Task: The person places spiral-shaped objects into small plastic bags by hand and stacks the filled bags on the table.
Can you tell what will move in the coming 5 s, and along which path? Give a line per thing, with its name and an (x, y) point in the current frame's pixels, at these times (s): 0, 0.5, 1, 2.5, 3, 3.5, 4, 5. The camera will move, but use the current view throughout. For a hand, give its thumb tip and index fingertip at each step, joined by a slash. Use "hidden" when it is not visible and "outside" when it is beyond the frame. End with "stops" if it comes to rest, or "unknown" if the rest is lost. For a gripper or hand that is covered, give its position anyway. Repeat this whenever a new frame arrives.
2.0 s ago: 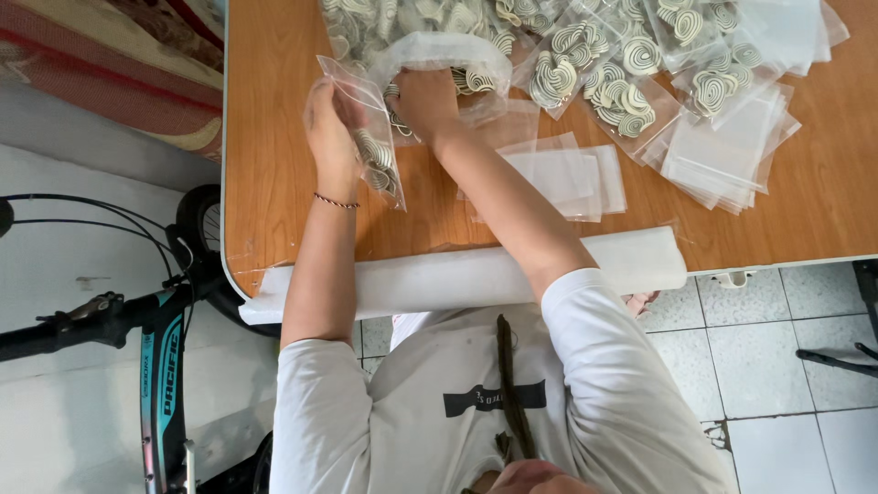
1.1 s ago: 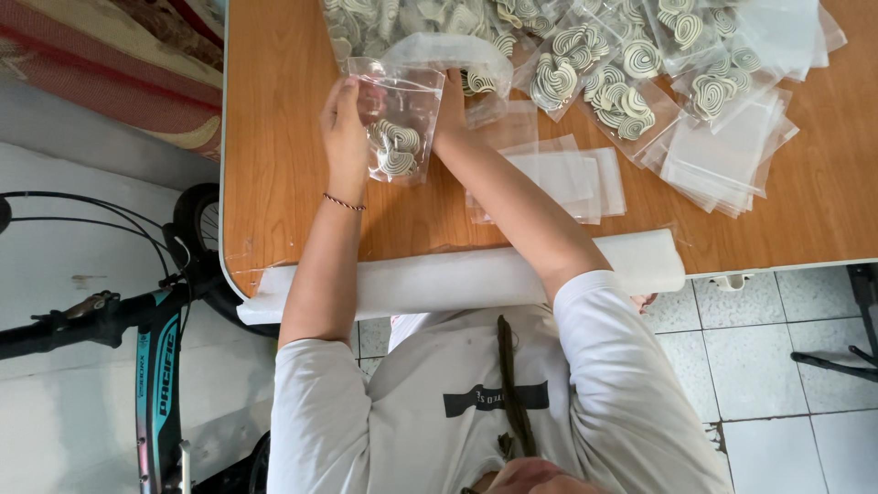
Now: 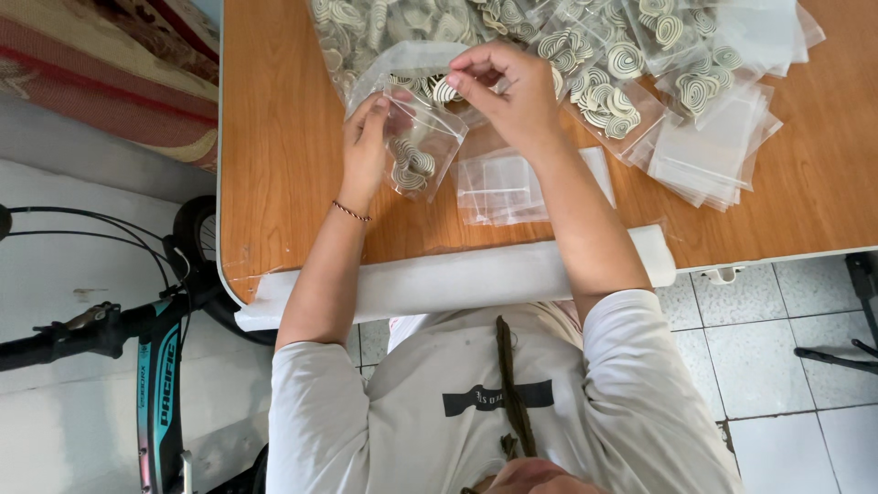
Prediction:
clear zip bag of spiral snacks: (420, 144) (418, 144) (417, 143) (352, 135) (367, 129) (408, 134) (417, 138) (423, 146)
striped spiral snack: hidden hidden hidden hidden hidden (458, 84) (475, 78) (440, 108)
left hand: (383, 97)/(409, 101) (382, 101)/(407, 100) (380, 100)/(407, 99) (301, 94)/(326, 83) (315, 92)/(336, 84) (364, 97)/(389, 95) (378, 101)/(403, 98) (389, 106)/(414, 105)
right hand: (453, 79)/(453, 72) (433, 95)/(433, 87) (440, 99)/(438, 90) (445, 97)/(413, 81) (439, 99)/(421, 91) (460, 80)/(447, 64) (483, 62)/(475, 56) (442, 102)/(441, 94)

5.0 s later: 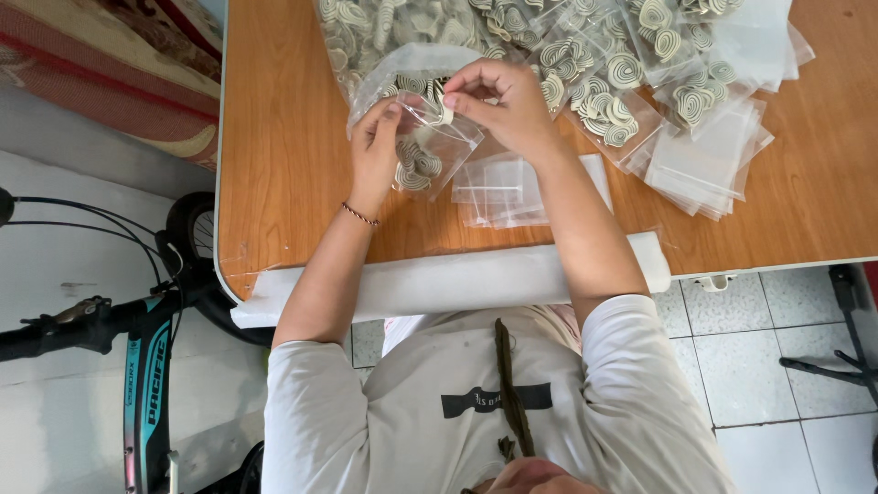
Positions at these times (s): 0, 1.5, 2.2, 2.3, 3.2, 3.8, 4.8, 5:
clear zip bag of spiral snacks: (428, 145) (380, 141) (369, 142) (370, 142) (412, 149) (415, 149) (409, 136) (408, 129)
striped spiral snack: hidden hidden hidden hidden (442, 86) (433, 108) hidden hidden
left hand: (396, 105)/(421, 106) (341, 98)/(358, 104) (334, 99)/(341, 114) (336, 100)/(345, 114) (381, 100)/(405, 107) (385, 100)/(408, 103) (370, 94)/(393, 94) (365, 91)/(387, 84)
right hand: (449, 102)/(448, 95) (451, 95)/(445, 89) (437, 136)/(431, 118) (441, 138)/(433, 118) (453, 88)/(456, 77) (444, 108)/(444, 91) (447, 100)/(439, 81) (448, 100)/(431, 85)

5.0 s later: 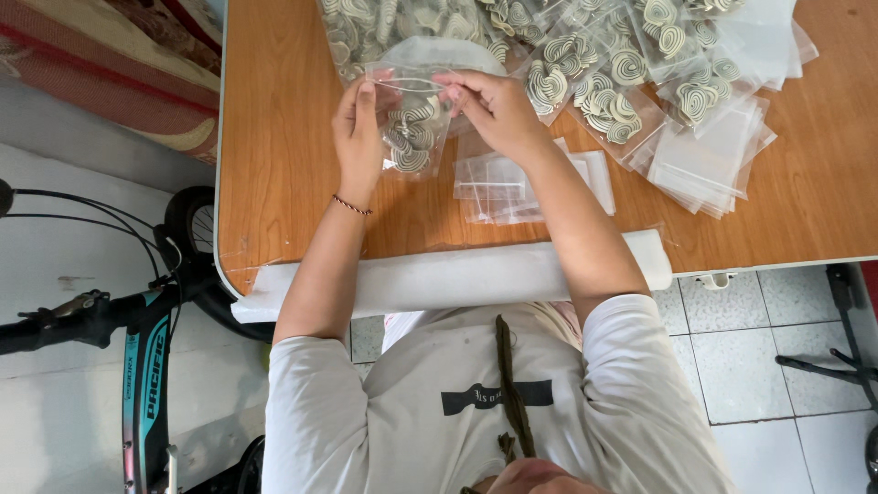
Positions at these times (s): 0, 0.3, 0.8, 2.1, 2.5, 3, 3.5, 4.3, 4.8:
clear zip bag of spiral snacks: (410, 123) (415, 121) (393, 120) (431, 134) (445, 140) (446, 141) (443, 138) (434, 138) (428, 135)
striped spiral snack: hidden hidden hidden (473, 83) (468, 97) (451, 112) hidden hidden hidden
left hand: (367, 84)/(390, 78) (382, 89)/(400, 70) (345, 83)/(370, 82) (398, 98)/(421, 92) (419, 111)/(441, 105) (424, 115)/(442, 101) (415, 107)/(437, 93) (430, 114)/(425, 100) (431, 117)/(412, 91)
right hand: (451, 94)/(434, 79) (442, 102)/(428, 82) (456, 109)/(438, 101) (476, 86)/(474, 64) (470, 98)/(461, 78) (452, 120)/(473, 108) (470, 94)/(466, 87) (454, 115)/(449, 102) (451, 104)/(446, 91)

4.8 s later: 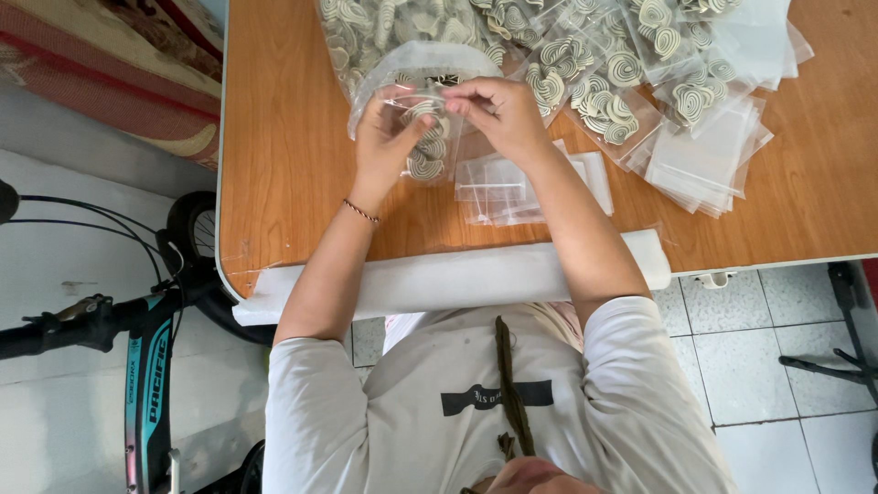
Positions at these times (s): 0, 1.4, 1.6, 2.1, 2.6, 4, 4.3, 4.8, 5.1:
clear zip bag of spiral snacks: (427, 137) (367, 144) (369, 137) (403, 129) (375, 141) (428, 132) (432, 134) (433, 142) (427, 148)
striped spiral snack: hidden hidden hidden hidden hidden (481, 74) (469, 80) (453, 110) (446, 120)
left hand: (429, 119)/(411, 94) (319, 96)/(335, 100) (325, 91)/(333, 93) (363, 86)/(376, 96) (339, 94)/(350, 110) (398, 100)/(414, 90) (403, 101)/(419, 91) stops
right hand: (449, 106)/(444, 94) (454, 122)/(438, 104) (455, 124)/(440, 104) (465, 83)/(452, 79) (444, 126)/(440, 115) (512, 62)/(498, 56) (496, 76)/(484, 68) (457, 99)/(453, 86) (450, 109)/(450, 103)

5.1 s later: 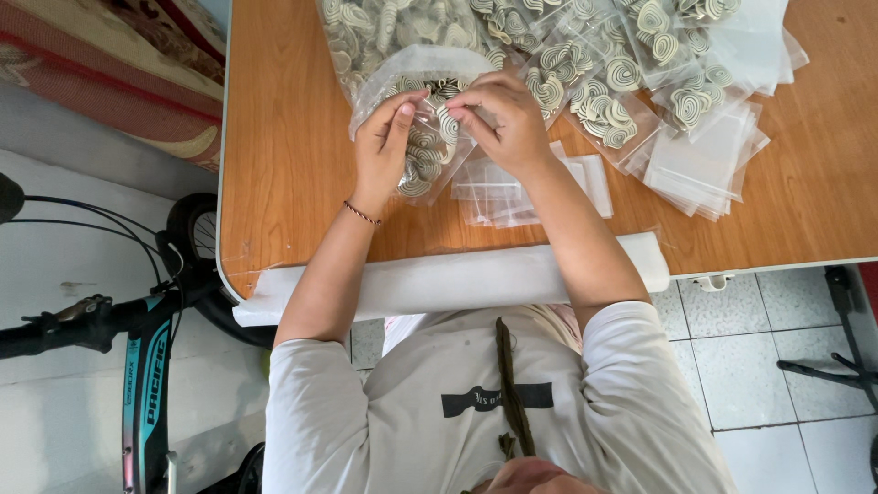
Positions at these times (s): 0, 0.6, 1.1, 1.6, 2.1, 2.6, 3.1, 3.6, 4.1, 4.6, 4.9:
left hand: (408, 106)/(424, 95) (408, 105)/(425, 95) (408, 106)/(425, 95) (420, 113)/(429, 97) (434, 123)/(432, 117) (446, 134)/(437, 121) stops
right hand: (451, 112)/(451, 106) (448, 125)/(442, 121) (447, 131)/(434, 121) (446, 135)/(437, 130) (448, 123)/(443, 101) (449, 131)/(452, 123) stops

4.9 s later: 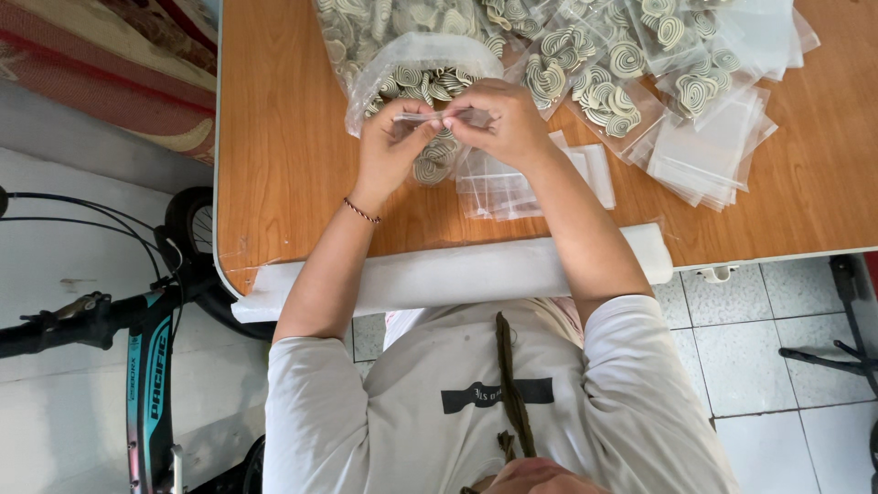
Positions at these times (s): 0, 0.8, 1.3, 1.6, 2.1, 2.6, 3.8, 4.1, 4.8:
clear zip bag of spiral snacks: (435, 148) (439, 149) (442, 152) (445, 152) (446, 147) (530, 101) (558, 31) (551, 30) (551, 30)
empty clear zip bag: hidden hidden hidden hidden hidden hidden (498, 136) (481, 110) (484, 81)
left hand: (440, 124)/(432, 115) (440, 124)/(435, 115) (439, 124)/(437, 119) (424, 114)/(433, 108) (411, 104)/(428, 104) (483, 171)/(479, 115) (468, 165)/(473, 165) (443, 128)/(453, 113) (421, 110)/(419, 105)
right hand: (445, 120)/(445, 118) (447, 119)/(449, 118) (450, 121)/(450, 122) (466, 98)/(457, 109) (450, 110)/(446, 103) (536, 44)/(536, 46) (572, 43)/(619, 16) (558, 37)/(563, 21) (559, 19)/(552, 17)

